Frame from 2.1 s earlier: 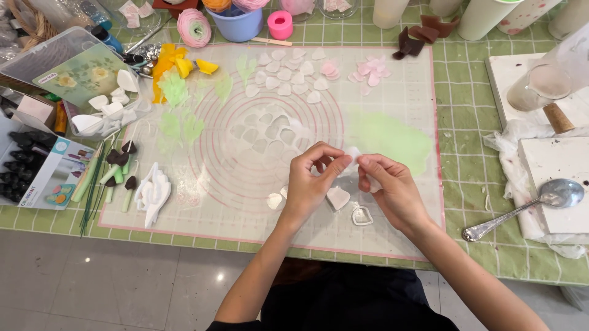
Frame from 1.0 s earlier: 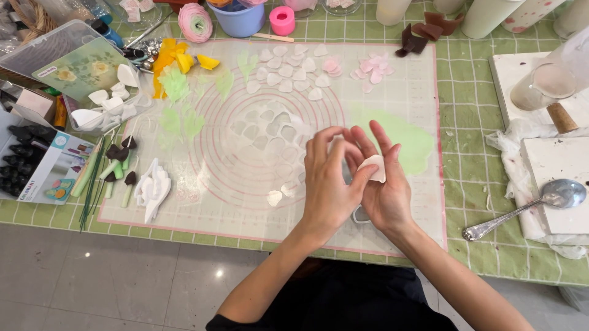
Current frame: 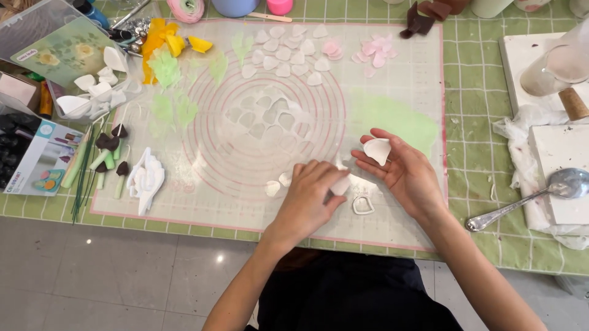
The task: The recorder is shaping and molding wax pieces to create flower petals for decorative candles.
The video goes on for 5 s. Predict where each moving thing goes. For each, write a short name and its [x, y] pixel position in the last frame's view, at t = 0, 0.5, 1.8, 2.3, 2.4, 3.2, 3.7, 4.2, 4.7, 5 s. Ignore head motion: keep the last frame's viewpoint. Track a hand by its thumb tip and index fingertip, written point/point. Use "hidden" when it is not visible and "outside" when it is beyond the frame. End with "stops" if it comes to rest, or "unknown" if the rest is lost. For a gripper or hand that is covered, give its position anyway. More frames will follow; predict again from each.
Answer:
white petal veiner mold half (cupped): [377, 151] [368, 155] [360, 156] [359, 133] [358, 129] [368, 133] [375, 144] [368, 142] [367, 187] [378, 185]
white petal veiner mold half (domed): [341, 186] [359, 159] [356, 153] [355, 132] [355, 129] [339, 190] [337, 185] [334, 181] stops
thin white wax petal: [377, 149] hidden hidden hidden hidden [366, 132] [369, 142] [360, 143] [314, 55] hidden
left hand: [343, 202]/[348, 179] [367, 173]/[368, 133] [339, 146]/[355, 141] [350, 132]/[346, 127] [351, 125]/[348, 118] [346, 196]/[342, 178] [365, 149]/[361, 133] [349, 145]/[343, 142] [310, 53]/[307, 48] [394, 10]/outside
right hand: [400, 137]/[373, 131] [378, 150]/[356, 143] [350, 159]/[353, 141] [363, 136]/[350, 123] [363, 128]/[346, 118] [388, 124]/[356, 117] [390, 136]/[368, 137] [379, 138]/[359, 131] [370, 182]/[362, 178] [388, 180]/[385, 162]

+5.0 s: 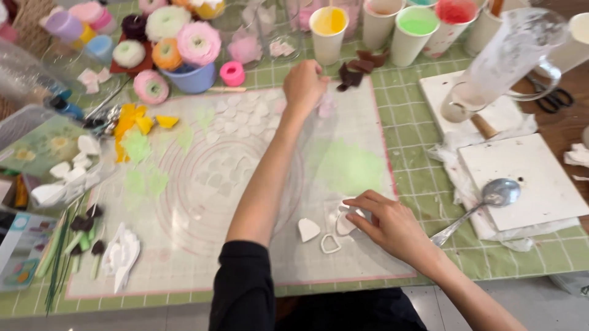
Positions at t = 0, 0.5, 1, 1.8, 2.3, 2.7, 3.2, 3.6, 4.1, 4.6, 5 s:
dark brown wax pieces: [350, 76] [365, 69] [484, 80] [474, 88] [471, 95] [473, 88] [476, 81] [476, 81] [476, 81] [476, 81] hidden
reddish-brown wax pieces: [369, 61] [369, 61] [369, 61] [369, 61] [373, 59] [376, 58] [425, 54] [469, 67] [539, 55] [568, 70] [542, 84]
left hand: [328, 79]/[319, 73] [363, 74]/[360, 62] [466, 85]/[479, 75] [457, 85]/[463, 77] [404, 53]/[415, 47] [373, 64]/[380, 41] [429, 53]/[434, 49] [485, 64]/[471, 66] [553, 67]/[548, 39] [473, 63]/[481, 56] [464, 78]/[469, 76]
right hand: [349, 218]/[345, 203] [419, 166]/[413, 157] [476, 102]/[488, 66] [486, 86]/[494, 75] [477, 97]/[478, 98] [476, 93]/[479, 90] [452, 88]/[503, 21] [497, 57]/[454, 68] [586, 37]/[551, 38] outside/[568, 60] [555, 82]/[548, 68]

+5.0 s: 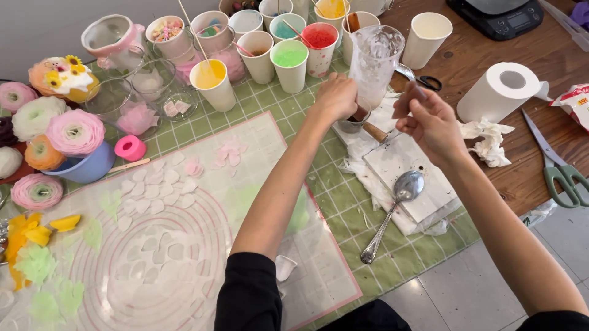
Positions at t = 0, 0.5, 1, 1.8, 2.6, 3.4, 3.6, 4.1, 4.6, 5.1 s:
reddish-brown wax pieces: [410, 97] [396, 99] [368, 102] [366, 119] hidden [358, 128] [352, 133] [319, 115] [327, 111] outside
small glass cup with wooden handle: [352, 120] [352, 120] [352, 120] [352, 120] [352, 120] [354, 122] [347, 128] [320, 108] [326, 102] outside
metal spoon: [393, 212] [393, 212] [393, 212] [393, 212] [393, 212] [417, 210] [419, 183] [378, 148] [337, 143] [343, 185]
left hand: [351, 105]/[355, 102] [349, 107]/[352, 107] [368, 98]/[373, 81] [364, 113]/[368, 110] [359, 128]/[372, 126] [376, 137]/[374, 139] [357, 138]/[358, 132] [301, 129]/[296, 119] [299, 117]/[296, 104] [307, 3]/[315, 0]
right hand: [415, 99]/[406, 88] [395, 106]/[395, 94] [372, 105]/[377, 90] [371, 122]/[372, 112] [412, 144]/[411, 135] [414, 231]/[414, 222] [431, 207]/[436, 184] [380, 173]/[381, 156] [322, 166]/[337, 162] [498, 13]/[507, 7]

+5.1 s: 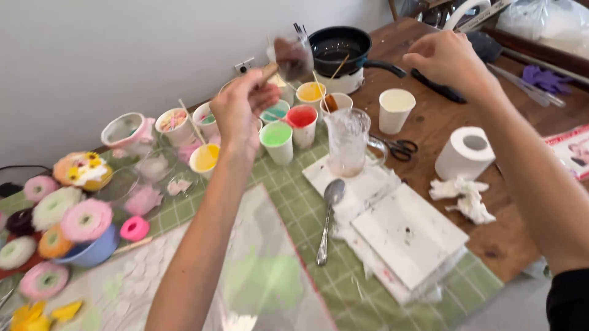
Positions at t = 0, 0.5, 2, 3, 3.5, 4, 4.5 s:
small glass cup with wooden handle: [294, 58] outside [340, 19] [341, 15] [341, 15] hidden hidden
black saucepan: [339, 50] [356, 13] outside outside [429, 5] [432, 167] [396, 211]
left hand: [254, 74]/[261, 71] outside [345, 32]/[346, 30] [361, 48]/[372, 44] [325, 38]/[335, 37] [298, 142]/[314, 133] [302, 185]/[317, 175]
right hand: [410, 59]/[417, 53] [387, 52]/[401, 56] [445, 12]/[461, 18] [441, 24]/[454, 35] [516, 37]/[516, 53] [531, 227]/[537, 234] [482, 276]/[487, 282]

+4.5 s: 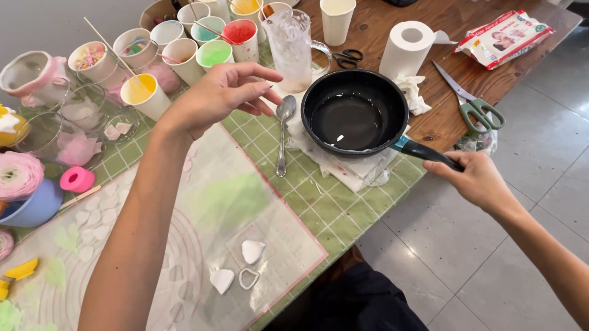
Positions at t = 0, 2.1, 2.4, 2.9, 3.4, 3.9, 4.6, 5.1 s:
black saucepan: [354, 113] [356, 143] stops
translucent white wax sheet with petal cutouts: [175, 271] [175, 271] [175, 271] [175, 271] [175, 271] outside outside outside
left hand: [267, 86]/[281, 80] [198, 51]/[207, 48] [172, 97]/[181, 94] [93, 290]/[90, 278] [128, 297]/[132, 269] [160, 280]/[153, 280] outside [31, 260]/[69, 250]
right hand: [427, 168]/[432, 175] [323, 3]/[327, 3] [320, 13]/[317, 5] [267, 202]/[257, 188] [207, 278]/[198, 271] [195, 292]/[182, 263] outside [146, 271]/[97, 297]

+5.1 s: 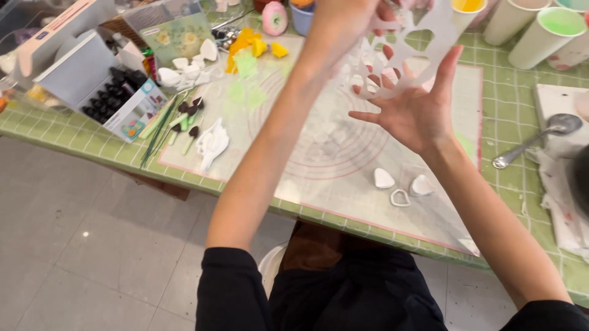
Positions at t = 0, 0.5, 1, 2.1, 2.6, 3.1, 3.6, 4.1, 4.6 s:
white petal veiner mold half (cupped): [422, 186] [422, 186] [422, 186] [422, 186] [422, 186] [415, 183] [408, 181] [410, 140] [384, 142]
translucent white wax sheet with petal cutouts: [405, 51] [461, 67] outside outside outside hidden hidden hidden hidden
left hand: outside/[396, 3] [476, 50]/[472, 43] [500, 136]/[517, 114] [498, 134]/[504, 131] [423, 98]/[428, 92] [276, 135]/[278, 127] [271, 141]/[272, 135] [269, 150]/[275, 138] [267, 121]/[270, 110]
right hand: [459, 48]/[375, 50] [475, 71]/[472, 43] outside outside outside [372, 182]/[370, 157] [402, 200]/[406, 176] [425, 141]/[398, 132] [386, 141]/[371, 144]

